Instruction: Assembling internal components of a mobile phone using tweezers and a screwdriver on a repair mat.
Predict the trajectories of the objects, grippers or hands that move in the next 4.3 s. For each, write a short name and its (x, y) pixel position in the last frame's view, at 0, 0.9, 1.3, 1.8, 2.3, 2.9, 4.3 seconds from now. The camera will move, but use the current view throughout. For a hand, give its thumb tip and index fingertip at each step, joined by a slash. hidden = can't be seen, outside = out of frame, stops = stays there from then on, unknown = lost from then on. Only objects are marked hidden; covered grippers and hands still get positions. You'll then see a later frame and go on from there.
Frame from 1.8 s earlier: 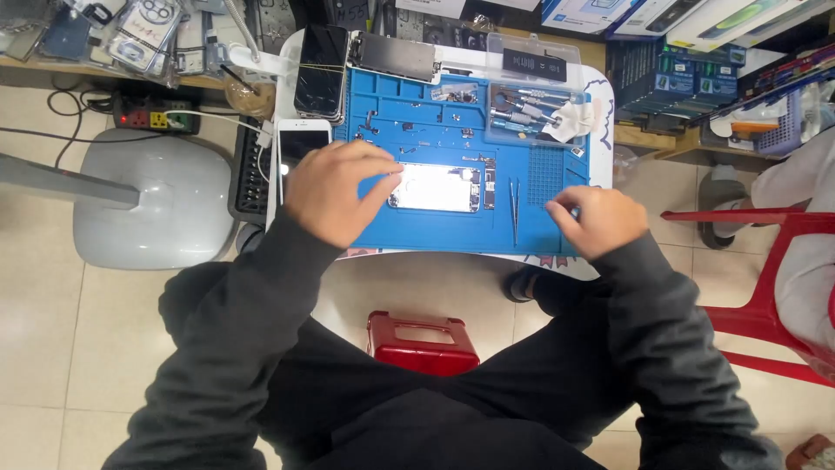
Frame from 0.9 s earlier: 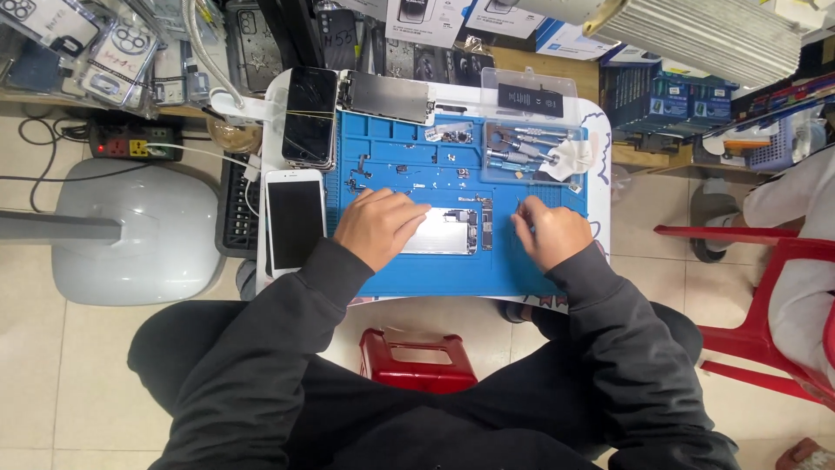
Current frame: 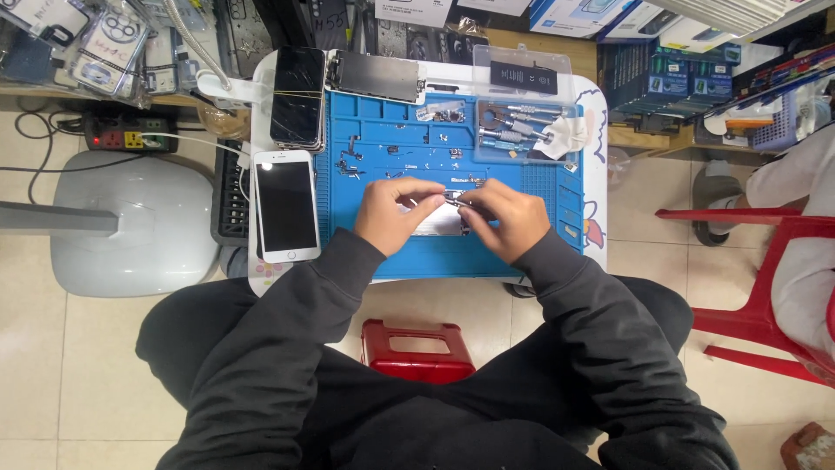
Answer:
metal tweezers: (467, 206) (429, 127) (430, 129) (429, 129) (430, 129) (488, 198) (483, 210)
left hand: (440, 199)/(447, 188) (474, 221)/(479, 201) (492, 262)/(503, 219) (488, 264)/(503, 230) (488, 255)/(498, 236) (447, 197)/(451, 181) (441, 199)/(453, 187)
right hand: (462, 207)/(463, 201) (430, 126)/(431, 124) (430, 129)/(431, 127) (430, 130)/(430, 128) (432, 129)/(431, 129) (492, 197)/(487, 195) (488, 206)/(485, 204)

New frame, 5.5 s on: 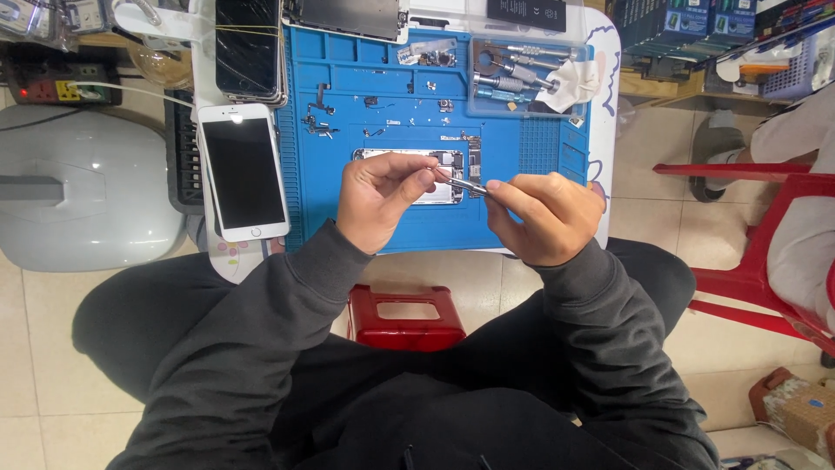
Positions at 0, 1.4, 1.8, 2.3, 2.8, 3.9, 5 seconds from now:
metal tweezers: (476, 188) (472, 176) (452, 193) (447, 193) (449, 192) (450, 188) (487, 176)
left hand: (434, 175)/(440, 161) (398, 202)/(403, 172) (386, 205)/(399, 172) (382, 205)/(398, 164) (381, 202)/(402, 165) (381, 199)/(407, 163) (387, 193)/(420, 160)
right hand: (492, 184)/(487, 185) (476, 174)/(471, 172) (448, 192)/(446, 193) (442, 191)/(444, 194) (441, 192)/(443, 194) (444, 190)/(446, 190) (479, 178)/(476, 164)

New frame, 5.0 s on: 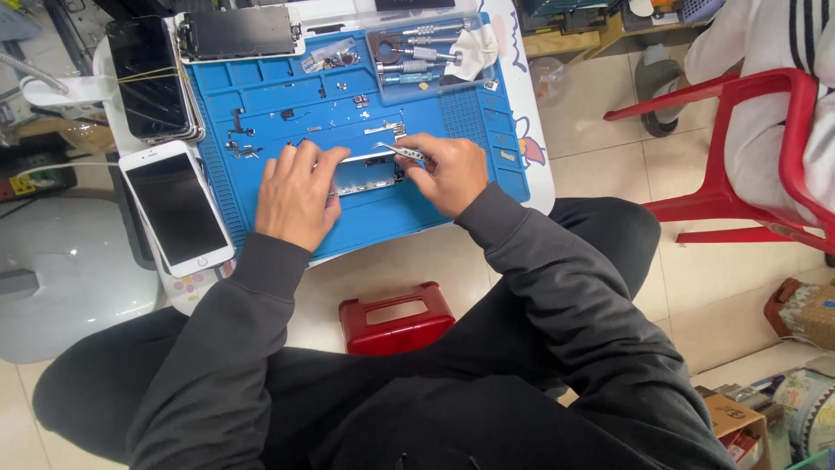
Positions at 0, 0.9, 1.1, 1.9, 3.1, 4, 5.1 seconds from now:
metal tweezers: (411, 154) (376, 190) (375, 188) (371, 191) (370, 190) (377, 186) (418, 87)
left hand: (326, 196)/(344, 155) (314, 169)/(326, 157) (316, 168)/(326, 158) (317, 167)/(327, 158) (319, 168)/(329, 159) (319, 166)/(327, 158) (335, 172)/(333, 158)
right hand: (404, 158)/(397, 146) (369, 192)/(363, 186) (372, 187)/(367, 184) (365, 189)/(363, 185) (363, 189)/(362, 187) (375, 184)/(370, 185) (381, 95)/(388, 87)

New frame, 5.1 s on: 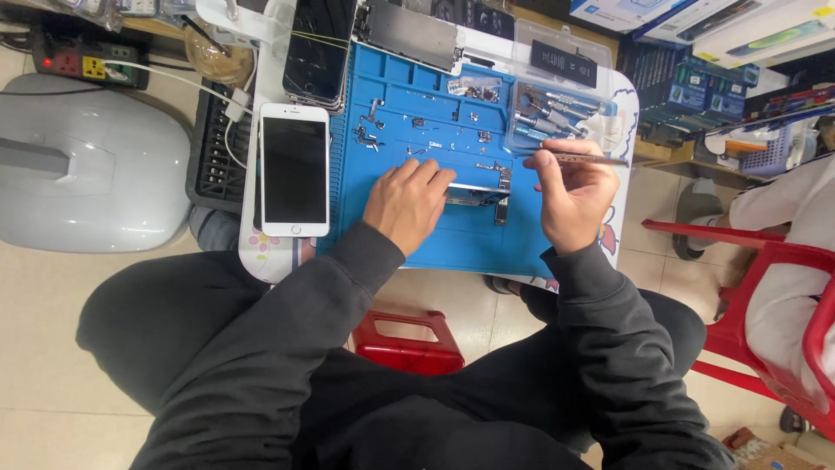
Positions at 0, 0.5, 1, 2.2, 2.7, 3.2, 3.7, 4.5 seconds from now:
metal tweezers: (577, 158) (468, 81) (444, 90) (442, 93) (429, 88) (428, 88) (430, 89) (563, 171)
left hand: (441, 192)/(449, 180) (436, 183)/(439, 194) (433, 183)/(441, 190) (441, 187)/(445, 184) (433, 183)/(441, 188) (434, 183)/(441, 188) (436, 184)/(443, 183) (465, 180)/(465, 169)
right hand: (540, 151)/(543, 145) (444, 82)/(440, 100) (420, 93)/(424, 98) (419, 94)/(422, 101) (407, 92)/(410, 92) (404, 92)/(409, 94) (406, 92)/(409, 94) (527, 161)/(528, 161)

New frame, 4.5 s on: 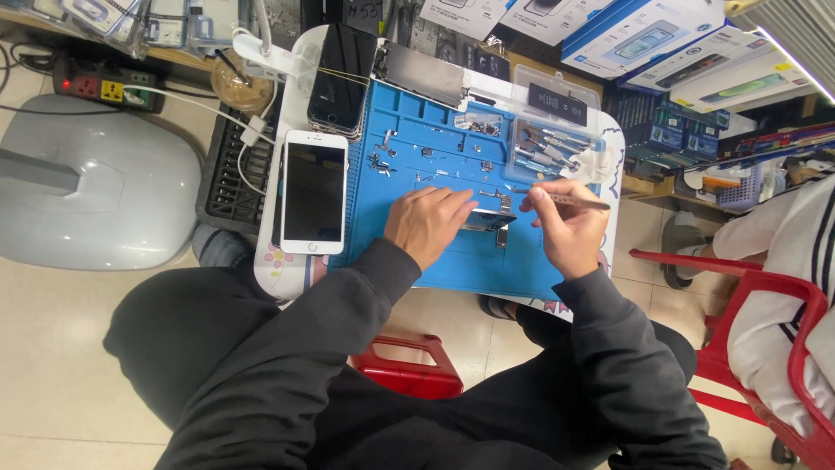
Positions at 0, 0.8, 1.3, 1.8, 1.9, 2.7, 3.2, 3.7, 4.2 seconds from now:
metal tweezers: (564, 198) (553, 223) (543, 219) (535, 220) (536, 221) (550, 222) (547, 223) (548, 230) (535, 235)
left hand: (472, 205)/(472, 196) (470, 203)/(460, 211) (484, 201)/(490, 193) (481, 206)/(490, 204) (479, 209)/(490, 207) stops
right hand: (531, 189)/(531, 188) (526, 212)/(524, 212) (513, 209)/(511, 209) (507, 212)/(505, 212) (506, 211)/(504, 211) (523, 215)/(520, 213) (522, 215)/(519, 209) (529, 214)/(516, 211) (512, 222)/(507, 222)

